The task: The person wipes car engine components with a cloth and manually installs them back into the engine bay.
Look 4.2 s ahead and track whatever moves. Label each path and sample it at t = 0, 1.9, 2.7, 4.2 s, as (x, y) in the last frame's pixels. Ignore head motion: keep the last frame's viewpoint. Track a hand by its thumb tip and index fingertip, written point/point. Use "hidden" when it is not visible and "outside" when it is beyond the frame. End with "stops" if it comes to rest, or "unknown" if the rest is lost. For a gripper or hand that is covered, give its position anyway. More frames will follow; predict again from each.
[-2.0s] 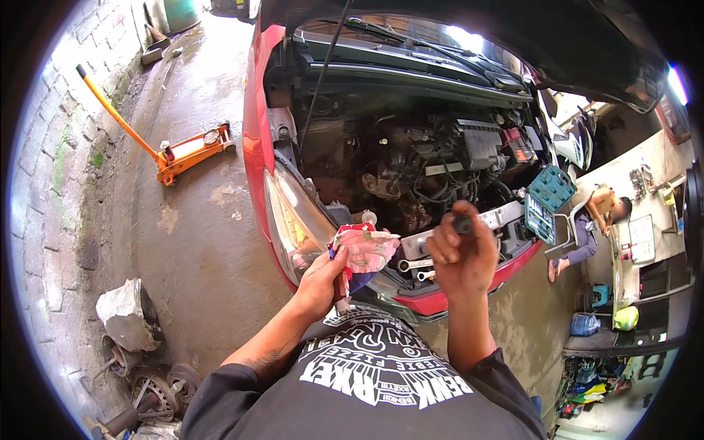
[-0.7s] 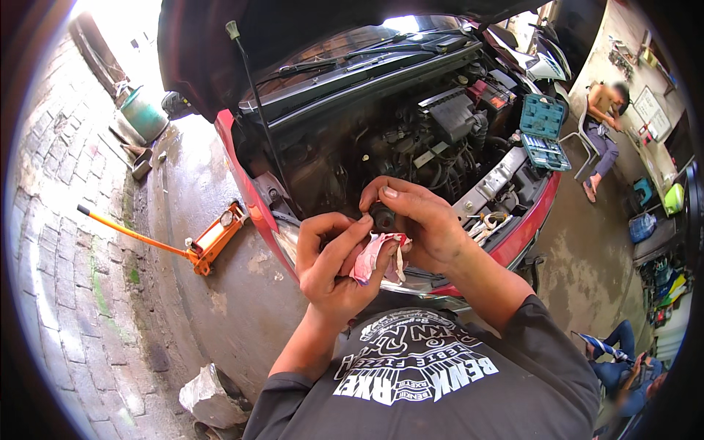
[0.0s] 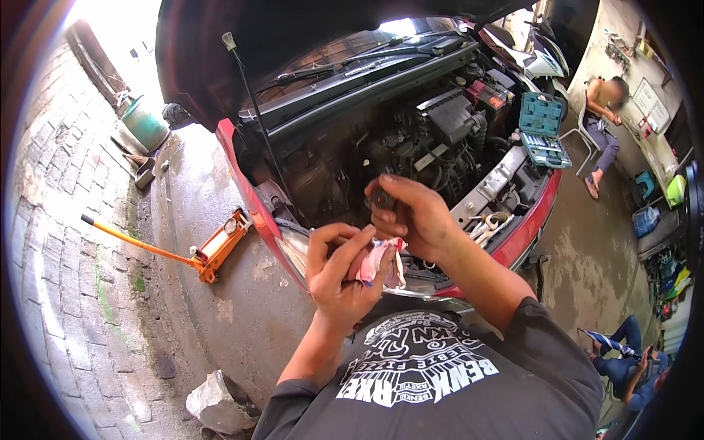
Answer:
pink, white and blue cloth rag: (381, 262) (403, 272) (397, 297) (403, 298)
small black and orange engine valve: (382, 198) (397, 223) (431, 243) (420, 193)
left hand: (388, 250)/(371, 231) (390, 252)/(392, 235) (387, 294)/(397, 292) (399, 302)/(403, 302)
right hand: (388, 173)/(370, 190) (380, 201)/(394, 237) (437, 213)/(410, 215) (430, 204)/(421, 195)

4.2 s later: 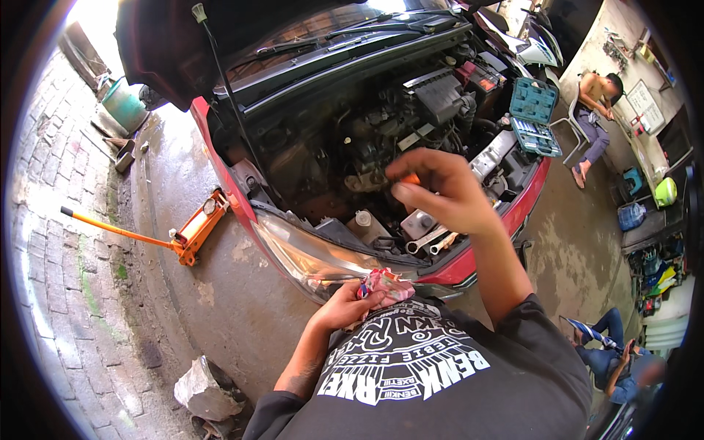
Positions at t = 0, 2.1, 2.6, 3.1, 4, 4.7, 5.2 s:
pink, white and blue cloth rag: (385, 288) (352, 254) (356, 262) (349, 268) (359, 294) stops
small black and orange engine valve: (407, 181) (375, 256) hidden hidden (422, 352) (372, 256) (390, 219)
left hand: (380, 293)/(385, 292) (338, 240)/(346, 242) (341, 251)/(352, 257) (331, 255)/(342, 255) (335, 261)/(354, 277) (342, 264)/(358, 275) unknown
right hand: (419, 194)/(408, 183) (368, 267)/(361, 243) unknown

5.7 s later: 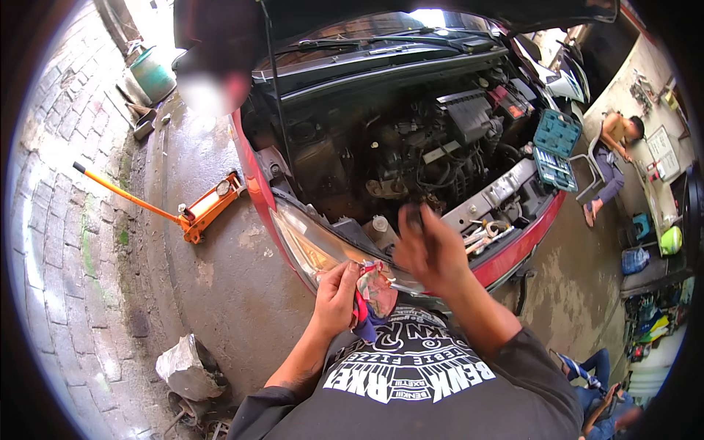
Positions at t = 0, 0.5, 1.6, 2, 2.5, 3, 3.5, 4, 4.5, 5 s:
pink, white and blue cloth rag: (373, 295) (358, 295) (462, 393) (483, 421) (477, 425) (482, 426) (481, 426) (483, 423) (451, 366) (376, 292)
small black and orange engine valve: (414, 217) (410, 224) (546, 421) outside (555, 438) (543, 437) (544, 438) (526, 418) (512, 344) (477, 249)
left hand: (353, 265)/(361, 282) (342, 271)/(349, 282) (458, 383)/(464, 394) (481, 412)/(485, 423) (475, 417)/(481, 426) (481, 419)/(485, 427) (477, 419)/(483, 428) (472, 419)/(481, 426) (439, 368)/(452, 368) (358, 291)/(376, 287)
right hand: (434, 213)/(406, 229) (406, 236)/(397, 231) (554, 427)/(552, 422) outside outside/(557, 437) outside/(549, 434) outside/(550, 433) (520, 424)/(528, 415) (507, 351)/(517, 342) (471, 251)/(476, 245)

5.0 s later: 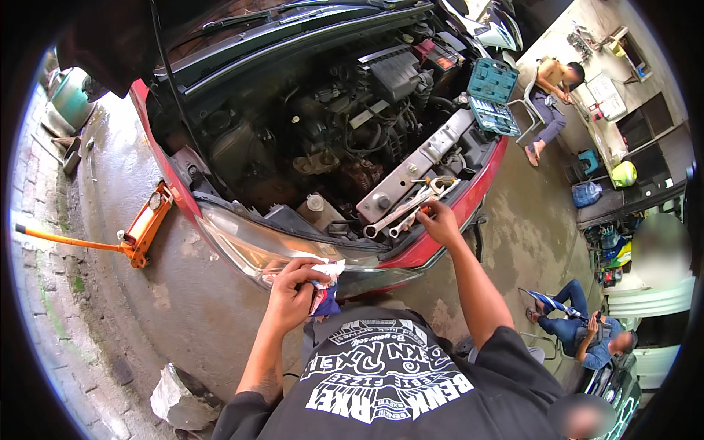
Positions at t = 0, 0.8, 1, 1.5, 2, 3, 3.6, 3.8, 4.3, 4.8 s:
pink, white and blue cloth rag: (327, 284) (390, 260) (387, 230) (380, 153) (353, 105) (400, 159) (404, 230) (394, 222) (399, 217) (474, 236)
small black and orange engine valve: (425, 210) (383, 213) (367, 214) (181, 219) hidden hidden (389, 178) (368, 176) (308, 236) (393, 198)
left hand: (307, 287)/(325, 279) (385, 226)/(386, 229) (367, 212)/(374, 216) (186, 211)/(188, 218) (179, 215)/(178, 226) (223, 203)/(225, 201) (398, 183)/(387, 172) (376, 177)/(361, 169) (320, 232)/(315, 232) (397, 202)/(388, 192)
right hand: (418, 213)/(423, 207) (397, 237)/(386, 213) (384, 240)/(371, 211) (379, 149)/(381, 141) (348, 111)/(357, 100) (418, 140)/(385, 145) (400, 206)/(379, 200) (385, 229)/(378, 204) (399, 219)/(393, 210) (477, 228)/(475, 218)

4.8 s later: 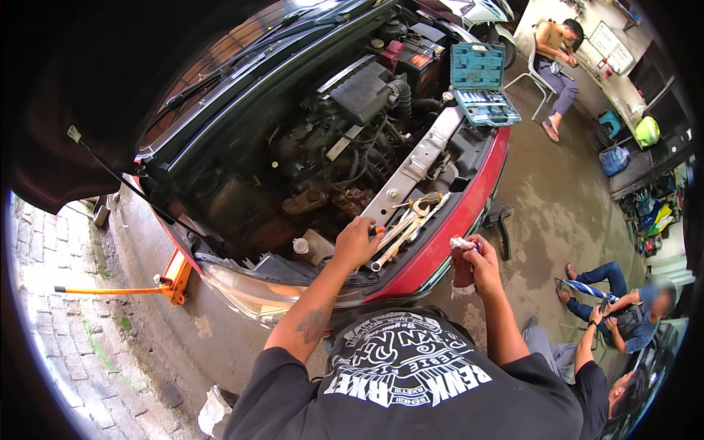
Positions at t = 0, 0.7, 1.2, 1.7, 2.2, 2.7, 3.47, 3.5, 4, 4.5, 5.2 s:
pink, white and blue cloth rag: (462, 264) (469, 281) (409, 270) (365, 274) (339, 187) (345, 138) (339, 137) (338, 137) (340, 135) (336, 137) (334, 138)
small black and orange engine valve: (376, 230) (395, 219) hidden hidden hidden hidden hidden hidden hidden hidden hidden
left hand: (380, 234)/(372, 224) (399, 225)/(392, 214) (394, 277)/(407, 264) (362, 266)/(359, 280) (266, 243)/(263, 245) (202, 273)/(201, 280) stops
right hand: (465, 255)/(463, 244) (470, 274)/(469, 263) (410, 266)/(400, 258) (379, 281)/(370, 269) (347, 190)/(344, 182) (341, 139)/(343, 136) (335, 139)/(334, 133) (335, 139)/(334, 133) (338, 138)/(335, 132) (335, 140)/(333, 133) (336, 146)/(332, 135)

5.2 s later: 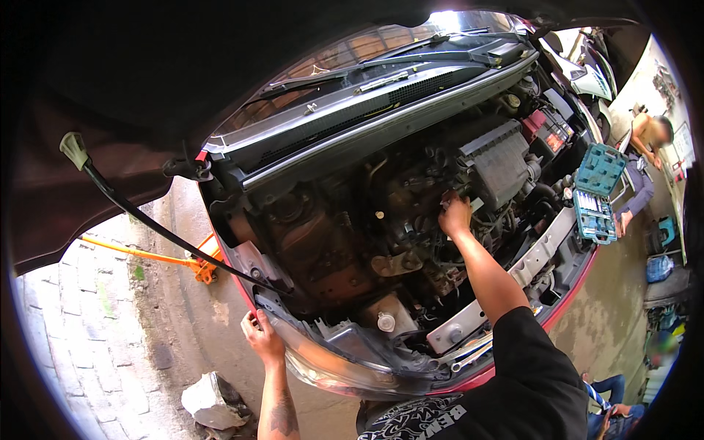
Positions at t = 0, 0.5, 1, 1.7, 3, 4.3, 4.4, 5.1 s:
pink, white and blue cloth rag: (448, 200) (447, 227) (491, 365) (460, 408) (457, 391) (466, 391) (463, 390) (459, 400)
left hand: (258, 312)/(255, 313) (260, 311)/(255, 312) (359, 344)/(355, 336) (449, 403)/(444, 403) (437, 403)/(437, 392) (453, 388)/(457, 381) (449, 391)/(455, 385) (453, 405)/(461, 395)
right hand: (446, 210)/(446, 196) (454, 235)/(453, 224) (495, 358)/(499, 327) (474, 389)/(467, 367) (461, 424)/(460, 405) (466, 381)/(454, 386) (459, 378)/(445, 385) (461, 400)/(452, 396)

